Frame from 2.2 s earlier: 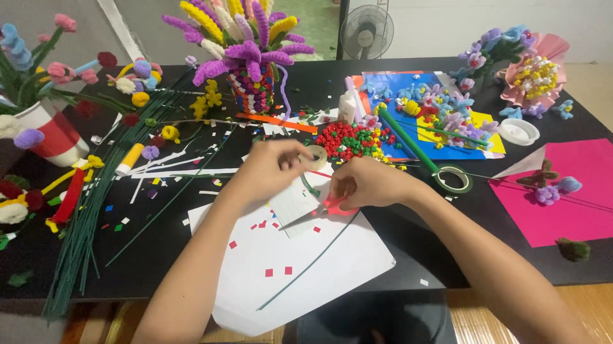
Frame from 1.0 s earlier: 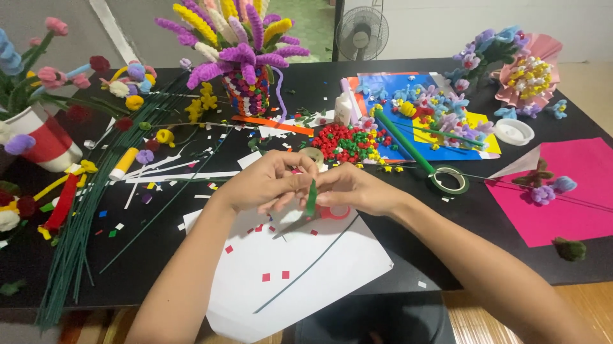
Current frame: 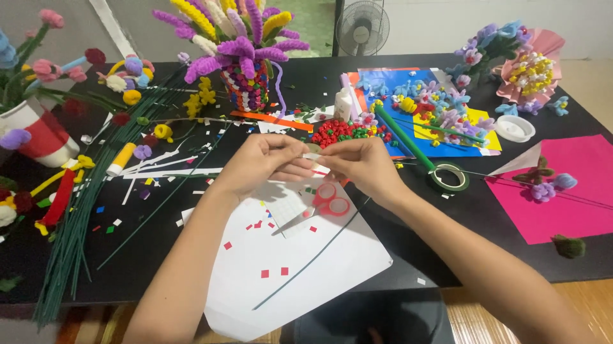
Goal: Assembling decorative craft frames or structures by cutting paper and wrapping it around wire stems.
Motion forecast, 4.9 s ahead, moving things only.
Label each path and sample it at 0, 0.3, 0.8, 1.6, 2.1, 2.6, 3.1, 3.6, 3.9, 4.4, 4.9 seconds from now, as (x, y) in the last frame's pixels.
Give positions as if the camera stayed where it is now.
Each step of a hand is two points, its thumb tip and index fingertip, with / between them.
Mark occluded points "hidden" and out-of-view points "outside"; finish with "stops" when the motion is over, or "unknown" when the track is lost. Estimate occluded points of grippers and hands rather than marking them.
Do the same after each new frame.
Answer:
green paper strip with white backing: (315, 162) (318, 159) (328, 172) (325, 180) (329, 171) (326, 166) (331, 170) (335, 176) (332, 170) (332, 179) (327, 188)
left hand: (306, 148)/(312, 152) (304, 149)/(306, 130) (315, 161)/(318, 142) (311, 157)/(315, 154) (315, 156)/(316, 131) (318, 162)/(320, 142) (316, 161)/(319, 141) (312, 161)/(322, 143) (315, 159)/(318, 146) (314, 153)/(313, 144) (317, 153)/(317, 145)
right hand: (321, 162)/(319, 151) (327, 152)/(326, 143) (321, 153)/(314, 145) (328, 143)/(313, 140) (325, 157)/(321, 137) (324, 160)/(313, 147) (317, 162)/(315, 140) (318, 166)/(310, 151) (318, 166)/(313, 148) (314, 159)/(311, 142) (317, 157)/(314, 145)

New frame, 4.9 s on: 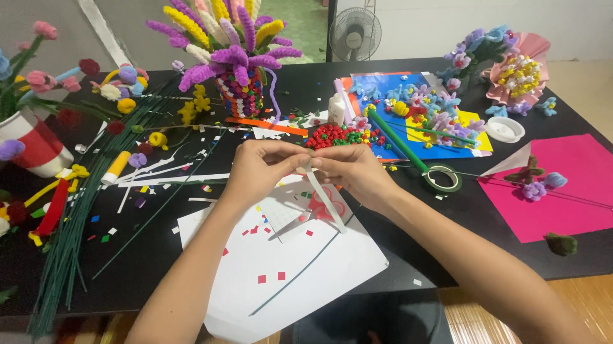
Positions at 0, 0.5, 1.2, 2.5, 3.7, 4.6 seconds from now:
green paper strip with white backing: (321, 192) (322, 190) (322, 188) (322, 188) (327, 172) (325, 172)
right hand: (311, 162)/(307, 150) (315, 162)/(314, 151) (314, 163)/(316, 152) (311, 164)/(308, 147) (318, 150)/(312, 169) (317, 157)/(310, 152)

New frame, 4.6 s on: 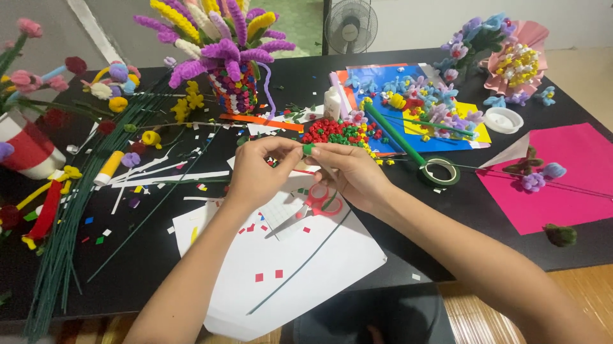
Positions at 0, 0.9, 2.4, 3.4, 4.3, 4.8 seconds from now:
green paper strip with white backing: (321, 168) (311, 154) (307, 160) (323, 169) (320, 191) (298, 163)
left hand: (301, 153)/(303, 149) (299, 150)/(304, 144) (303, 146)/(303, 140) (305, 153)/(308, 143) (317, 178)/(321, 161) (305, 156)/(307, 144)
right hand: (312, 153)/(306, 147) (297, 157)/(296, 150) (304, 160)/(297, 163) (307, 154)/(301, 149) (304, 176)/(307, 170) (310, 155)/(304, 141)

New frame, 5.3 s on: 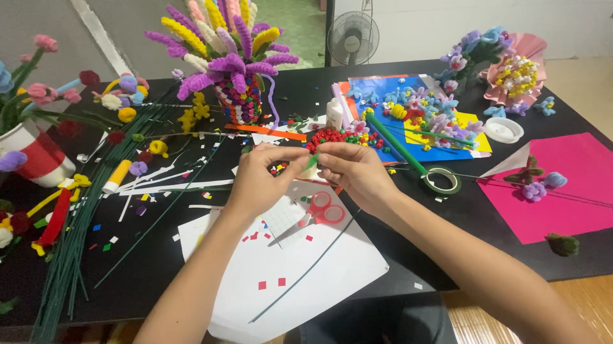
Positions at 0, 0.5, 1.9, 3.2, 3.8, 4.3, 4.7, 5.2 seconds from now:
green paper strip with white backing: (310, 163) (309, 169) (288, 166) (286, 169) (289, 172) (286, 168) stops
left hand: (309, 160)/(308, 151) (320, 172)/(322, 168) (306, 170)/(307, 160) (303, 174)/(307, 164) (304, 182)/(306, 170) (305, 172)/(302, 166) (302, 167)/(303, 162) (303, 166)/(306, 162)
right hand: (320, 160)/(316, 146) (315, 169)/(307, 159) (312, 169)/(308, 160) (310, 170)/(306, 164) (311, 179)/(302, 171) (306, 177)/(298, 159) stops

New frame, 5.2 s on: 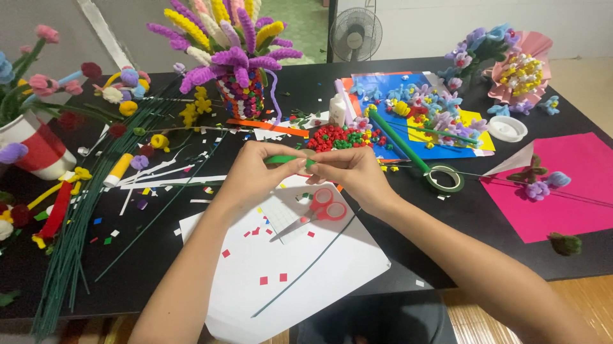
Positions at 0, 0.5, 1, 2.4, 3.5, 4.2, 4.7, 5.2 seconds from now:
green paper strip with white backing: (289, 160) (288, 163) (290, 159) (291, 163) (290, 162) (288, 163) (289, 163) (307, 164)
left hand: (308, 160)/(310, 156) (308, 163)/(309, 158) (306, 163)/(311, 158) (308, 173)/(309, 165) (307, 167)/(314, 157) (308, 172)/(305, 165) (310, 169)/(304, 166) (307, 166)/(309, 162)

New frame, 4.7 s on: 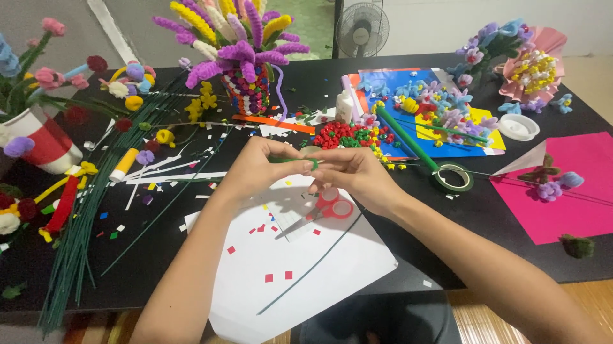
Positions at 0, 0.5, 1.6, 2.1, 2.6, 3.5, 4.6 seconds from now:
green paper strip with white backing: (295, 161) (313, 162) (297, 175) (305, 188) (298, 166) (298, 164) (299, 170)
left hand: (316, 167)/(310, 164) (313, 164)/(315, 160) (322, 189)/(325, 184) (323, 210)/(326, 194) (313, 179)/(312, 173) (311, 172)/(315, 165) (315, 181)/(316, 170)
right hand: (316, 177)/(306, 155) (316, 170)/(307, 148) (319, 187)/(307, 175) (319, 199)/(301, 177) (320, 177)/(308, 162) (321, 173)/(312, 162) (320, 179)/(310, 167)

